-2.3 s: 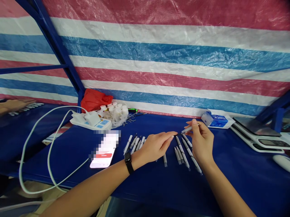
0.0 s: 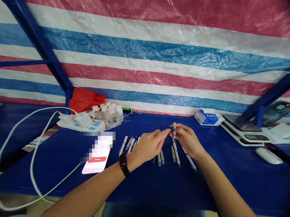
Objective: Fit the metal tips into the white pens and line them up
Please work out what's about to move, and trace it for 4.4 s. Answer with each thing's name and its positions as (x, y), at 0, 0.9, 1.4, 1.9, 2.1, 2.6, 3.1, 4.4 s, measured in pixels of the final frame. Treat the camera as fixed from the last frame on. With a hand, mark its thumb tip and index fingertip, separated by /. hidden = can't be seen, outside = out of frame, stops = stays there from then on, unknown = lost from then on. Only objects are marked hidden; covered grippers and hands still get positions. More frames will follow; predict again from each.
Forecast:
grey pen grip with metal tip: (174, 128) (184, 123) (175, 129) (178, 133) (180, 135) (179, 134) (177, 134) (171, 131)
left hand: (163, 136)/(169, 130) (163, 134)/(168, 130) (163, 135)/(165, 131) (165, 139)/(165, 143) (167, 140)/(166, 144) (168, 138)/(168, 141) (166, 138)/(168, 139) (162, 136)/(162, 140)
right hand: (173, 129)/(170, 128) (188, 119)/(184, 122) (168, 131)/(166, 131) (167, 130)/(172, 141) (168, 128)/(174, 143) (169, 126)/(174, 141) (167, 128)/(171, 139) (169, 128)/(167, 130)

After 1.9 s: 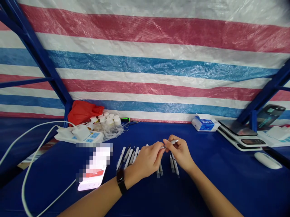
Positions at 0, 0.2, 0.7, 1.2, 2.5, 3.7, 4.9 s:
white pen barrel: (162, 148) hidden hidden hidden hidden (182, 166) (179, 167)
grey pen grip with metal tip: (174, 142) (176, 144) (174, 142) (172, 143) (166, 139) (175, 148) (174, 153)
left hand: (162, 149)/(162, 153) (164, 149)/(163, 153) (164, 147)/(165, 150) (162, 147)/(164, 148) (159, 145)/(159, 150) (160, 144)/(159, 149) (150, 131)/(147, 138)
right hand: (162, 140)/(168, 150) (163, 137)/(170, 152) (164, 135)/(170, 150) (163, 137)/(168, 148) (164, 137)/(163, 139) (172, 143)/(176, 145) (167, 138)/(168, 142)

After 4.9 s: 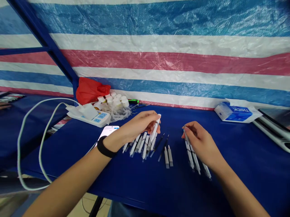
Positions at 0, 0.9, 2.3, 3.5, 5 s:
grey pen grip with metal tip: (190, 145) hidden hidden hidden (186, 136)
white pen barrel: (155, 128) (169, 141) (157, 133) (158, 134) (154, 134)
grey pen grip with metal tip: hidden hidden hidden (175, 117) (160, 125)
thin dark pen refill: hidden hidden (176, 122) (165, 130) hidden
left hand: (161, 116)/(157, 123) (168, 142)/(167, 142) (160, 133)/(161, 136) (162, 134)/(161, 142) (160, 133)/(162, 135)
right hand: (183, 126)/(183, 130) (171, 138)/(171, 139) (183, 115)/(184, 118) (173, 110)/(171, 114) (155, 122)/(145, 119)

